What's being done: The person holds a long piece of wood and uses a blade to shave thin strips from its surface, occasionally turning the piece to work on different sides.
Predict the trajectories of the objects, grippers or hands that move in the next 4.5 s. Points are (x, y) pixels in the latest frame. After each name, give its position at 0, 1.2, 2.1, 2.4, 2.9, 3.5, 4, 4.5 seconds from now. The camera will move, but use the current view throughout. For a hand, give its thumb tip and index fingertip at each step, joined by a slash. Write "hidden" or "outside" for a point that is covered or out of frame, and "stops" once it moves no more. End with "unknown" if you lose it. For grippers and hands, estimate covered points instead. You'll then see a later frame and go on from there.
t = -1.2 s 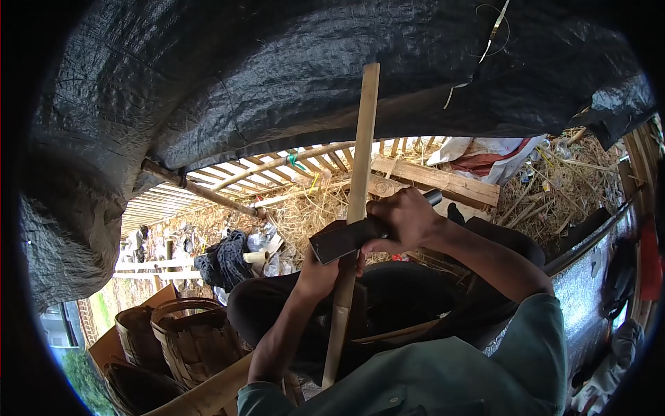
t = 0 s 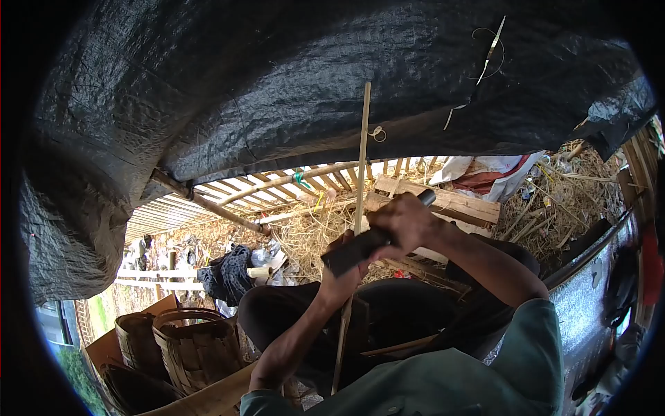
long thin wooden strip: (356, 227) (374, 226) (343, 243) (353, 242) (347, 221) (379, 239) (368, 217) (364, 231)
dark broad-bladed knife: (372, 238) (472, 112) (369, 222) (476, 117) (363, 234) (427, 112) (389, 223) (394, 207)
left hand: (357, 243)/(362, 254) (363, 233)/(376, 256) (346, 220)/(354, 246) (345, 228)/(354, 253) (342, 218)/(353, 250) (372, 236)/(378, 263) (368, 228)/(370, 251) (370, 233)/(369, 238)
right hand: (368, 258)/(382, 227) (483, 89)/(467, 121) (357, 237)/(379, 211) (467, 85)/(468, 119) (357, 251)/(377, 227) (416, 116)/(433, 127) (386, 246)/(392, 208) (382, 229)/(402, 197)

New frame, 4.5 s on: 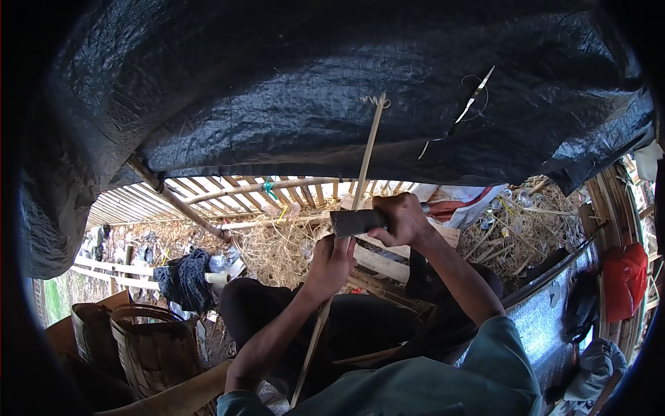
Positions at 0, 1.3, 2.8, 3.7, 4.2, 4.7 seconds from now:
long thin wooden strip: (346, 237) (352, 236) (344, 228) (345, 228) (376, 245) (354, 238)
dark broad-bladed knife: (374, 218) (386, 170) (357, 241) (365, 235) (438, 128) (368, 229)
left hand: (352, 239)/(349, 244) (347, 231)/(355, 256) (359, 247)/(354, 241) (339, 228)/(349, 255) (360, 247)/(364, 273) (353, 243)/(350, 249)
right hand: (363, 236)/(380, 211) (378, 176)/(388, 185) (351, 257)/(366, 233) (362, 254)/(376, 227) (434, 123)/(435, 147) (364, 244)/(379, 218)

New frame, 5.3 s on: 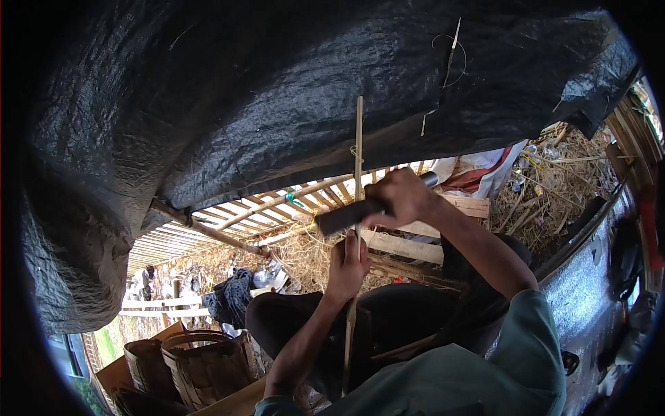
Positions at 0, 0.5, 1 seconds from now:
right hand: (361, 212)/(377, 191) (364, 212)/(373, 189) (367, 231)/(373, 200)

